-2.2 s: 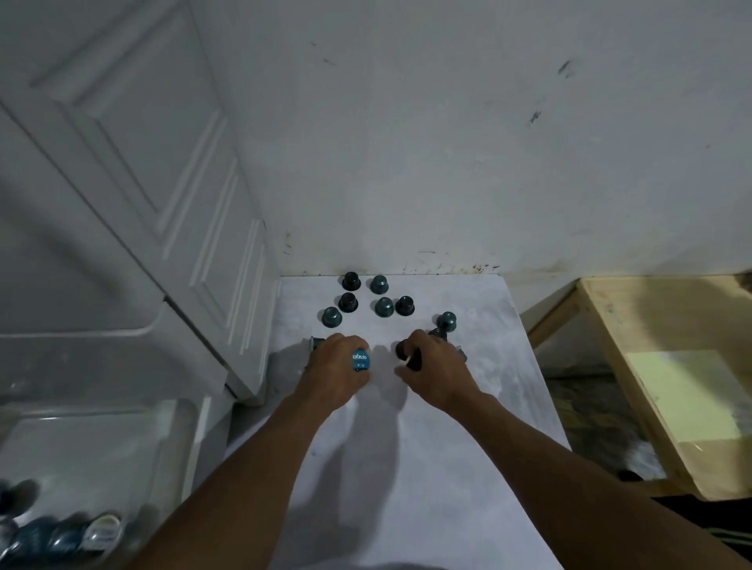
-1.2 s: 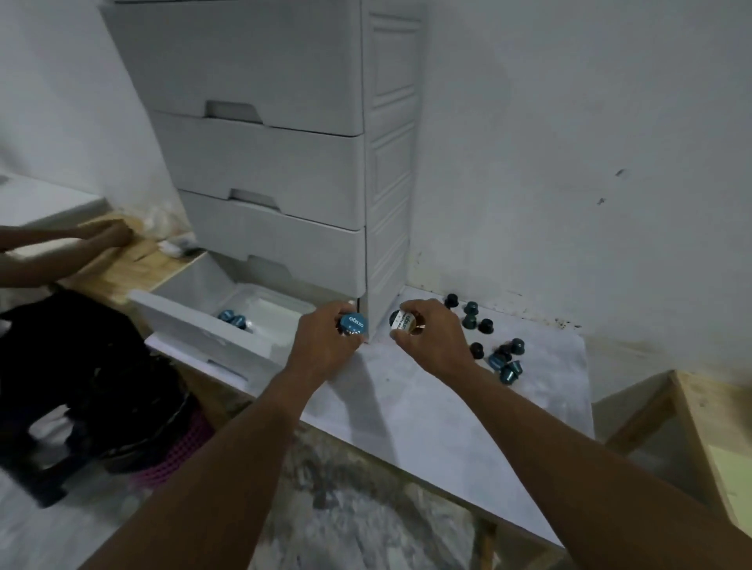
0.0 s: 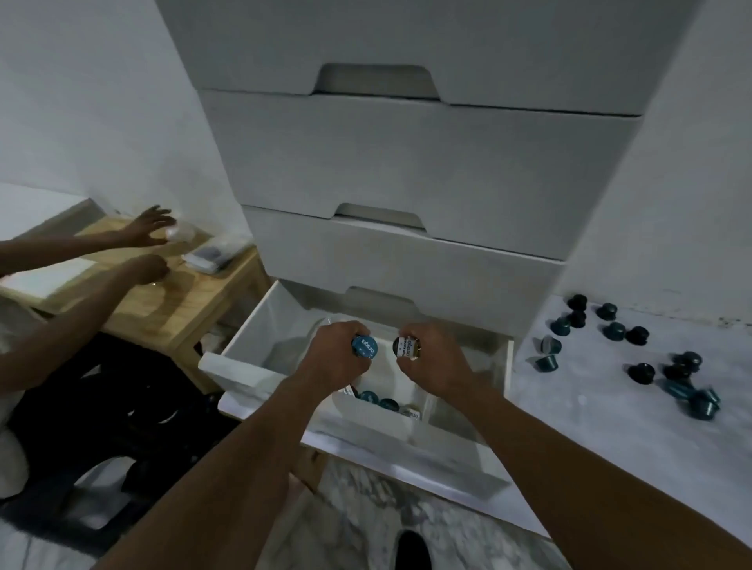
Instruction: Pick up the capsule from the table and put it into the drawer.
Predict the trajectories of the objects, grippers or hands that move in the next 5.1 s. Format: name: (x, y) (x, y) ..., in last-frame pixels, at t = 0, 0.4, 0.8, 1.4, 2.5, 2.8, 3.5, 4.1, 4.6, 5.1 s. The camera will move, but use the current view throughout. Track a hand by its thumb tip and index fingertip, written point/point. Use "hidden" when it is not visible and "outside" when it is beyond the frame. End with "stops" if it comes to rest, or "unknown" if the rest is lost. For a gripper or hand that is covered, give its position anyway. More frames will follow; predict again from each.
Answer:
teal capsule with blue lid: (364, 347) (356, 334) (361, 352) (361, 366) (358, 375) stops
dark capsule with white lid: (407, 347) (395, 359) (391, 367) (388, 371) (378, 383) stops
left hand: (367, 358)/(366, 335) (359, 345)/(363, 323) (352, 362)/(369, 348) (361, 365)/(372, 358) (358, 350)/(364, 339) (355, 330)/(356, 320) (507, 393)/(505, 377) (671, 484)/(663, 473) (614, 379)/(599, 373) (566, 363)/(552, 357)
right hand: (399, 360)/(399, 335) (391, 368)/(390, 351) (385, 376)/(388, 355) (385, 372)/(385, 357) (390, 359)/(395, 349) (417, 345)/(427, 333) (602, 443)/(615, 433) outside (667, 398)/(655, 378) (581, 343)/(554, 330)

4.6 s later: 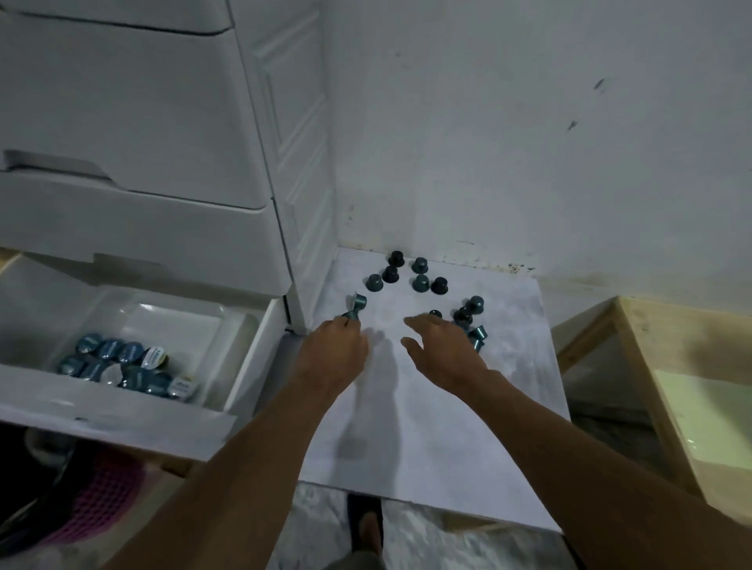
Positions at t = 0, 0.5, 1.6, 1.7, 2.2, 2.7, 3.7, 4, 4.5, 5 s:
teal capsule with blue lid: (349, 316) hidden (388, 287) (390, 288) (308, 337) (52, 371) (138, 327) (164, 331) (177, 344) (175, 352)
dark capsule with white lid: (358, 302) (362, 302) (433, 281) (440, 285) (386, 332) (168, 345) (194, 332) (201, 341) (201, 347) (199, 354)
left hand: (356, 326)/(354, 321) (361, 316)/(351, 312) (398, 290)/(395, 274) (403, 295)/(398, 278) (333, 350)/(310, 313) (80, 383)/(63, 340) (137, 342)/(151, 314) (160, 344)/(180, 320) (174, 358)/(196, 330) (174, 347)/(189, 339)
right hand: (405, 338)/(407, 321) (376, 296)/(356, 286) (427, 284)/(428, 276) (435, 293)/(436, 282) (379, 354)/(384, 350) (146, 371)/(147, 346) (172, 344)/(188, 320) (179, 349)/(195, 332) (180, 349)/(197, 330) (189, 350)/(199, 337)

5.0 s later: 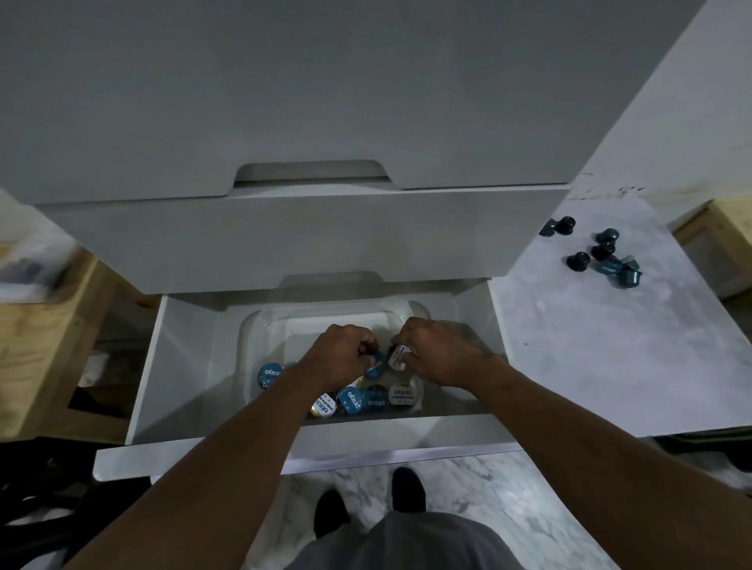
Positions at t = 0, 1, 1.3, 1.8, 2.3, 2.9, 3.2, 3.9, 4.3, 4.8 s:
teal capsule with blue lid: (629, 277) (629, 277) (629, 277) (629, 277) (629, 277) (629, 277) (629, 277) (612, 284) (608, 284) (621, 271)
dark capsule with white lid: (630, 266) (630, 266) (630, 266) (630, 266) (630, 266) (630, 266) (630, 266) (633, 265) (637, 268) (673, 259)
left hand: (371, 359)/(376, 345) (359, 337)/(355, 317) (359, 335)/(345, 315) (532, 385)/(514, 351) outside (727, 281)/(708, 269) (675, 267)/(658, 256) (630, 280)/(618, 278) (621, 272)/(612, 280) (640, 272)/(626, 264)
right hand: (399, 358)/(391, 341) (401, 330)/(400, 323) (425, 324)/(427, 305) (608, 373)/(612, 369) outside outside (709, 256)/(685, 248) (644, 267)/(632, 263) (644, 268)/(644, 263) (678, 266)/(671, 248)

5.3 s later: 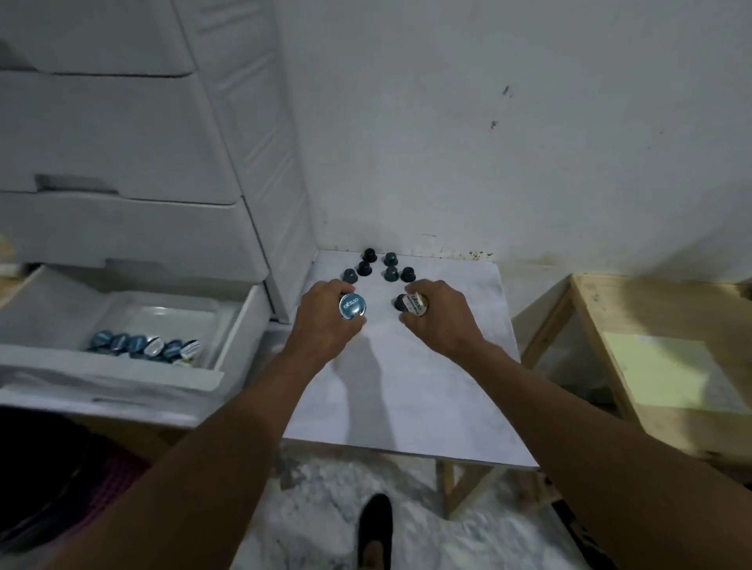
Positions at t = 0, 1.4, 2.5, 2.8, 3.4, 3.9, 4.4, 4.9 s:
teal capsule with blue lid: (351, 306) (67, 310) (122, 321) (118, 324) (114, 327) (111, 325) stops
dark capsule with white lid: (415, 303) (132, 312) (138, 319) (136, 323) (130, 323) stops
left hand: (366, 320)/(354, 292) (61, 321)/(67, 299) (103, 324)/(125, 309) (105, 316)/(122, 311) (101, 314)/(117, 310) (111, 300)/(121, 294) (210, 291)/(220, 283) (329, 330)/(330, 325)
right hand: (401, 314)/(408, 286) (122, 321)/(126, 300) (125, 324)/(137, 311) (135, 318)/(142, 308) (128, 323)/(132, 311) (147, 303)/(165, 294) (253, 320)/(277, 313) (380, 369)/(397, 353)

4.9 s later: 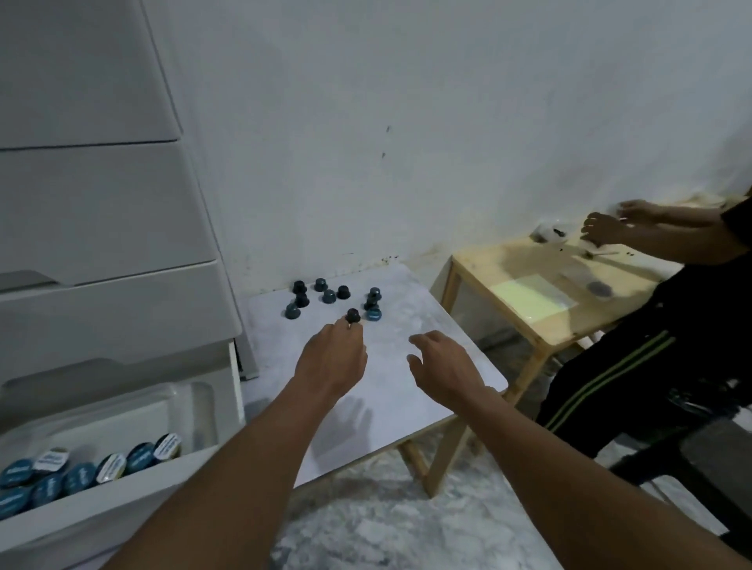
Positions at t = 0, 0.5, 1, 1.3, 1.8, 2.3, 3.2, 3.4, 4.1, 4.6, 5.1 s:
dark capsule with blue lid: (353, 316) (355, 316) (358, 316) (358, 322) (354, 321) (350, 311) (230, 382) (142, 434) (23, 457) (61, 435) (93, 437)
teal capsule with blue lid: (372, 315) (372, 315) (370, 315) (370, 318) (384, 320) (383, 306) (283, 345) (216, 378) (99, 419) (111, 422) (125, 426)
left hand: (363, 336)/(355, 334) (357, 298)/(354, 299) (354, 304)/(352, 304) (356, 310)/(354, 312) (359, 318)/(355, 308) (356, 305)/(346, 294) (247, 387)/(228, 374) (163, 439)/(122, 418) (36, 463)/(16, 435) (66, 429)/(68, 404) (83, 447)/(97, 415)
right hand: (410, 351)/(410, 338) (393, 307)/(390, 297) (371, 307)/(368, 307) (372, 312)/(368, 314) (378, 317)/(377, 311) (380, 307)/(378, 300) (287, 355)/(277, 341) (216, 393)/(210, 375) (95, 426)/(87, 406) (111, 429)/(111, 416) (121, 433)/(126, 422)

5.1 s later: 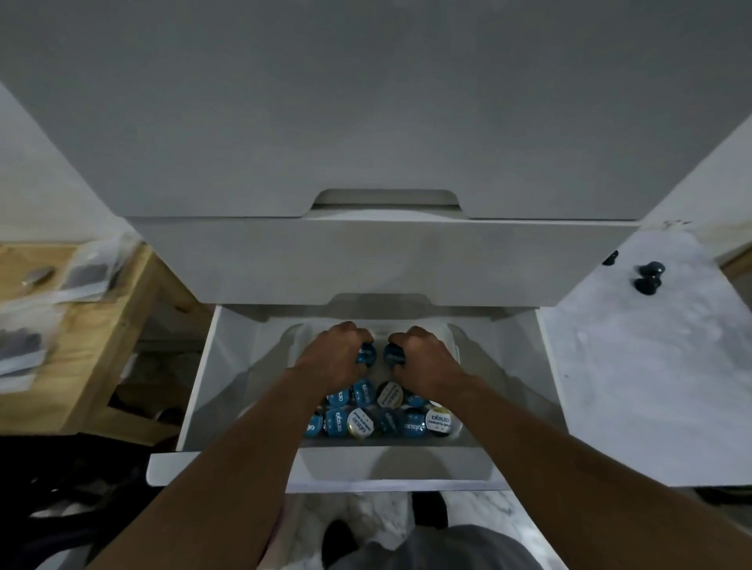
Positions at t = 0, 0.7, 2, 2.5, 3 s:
dark capsule with blue lid: (367, 355) (364, 360) hidden (364, 371) (364, 371)
teal capsule with blue lid: (394, 355) (390, 360) (388, 370) stops
left hand: (365, 366)/(370, 333) (364, 361)/(368, 342) (370, 361)/(357, 345) (573, 403)/(551, 376) outside
right hand: (397, 365)/(395, 350) (393, 360)/(390, 355) (426, 360)/(427, 341) (634, 409)/(628, 382) outside

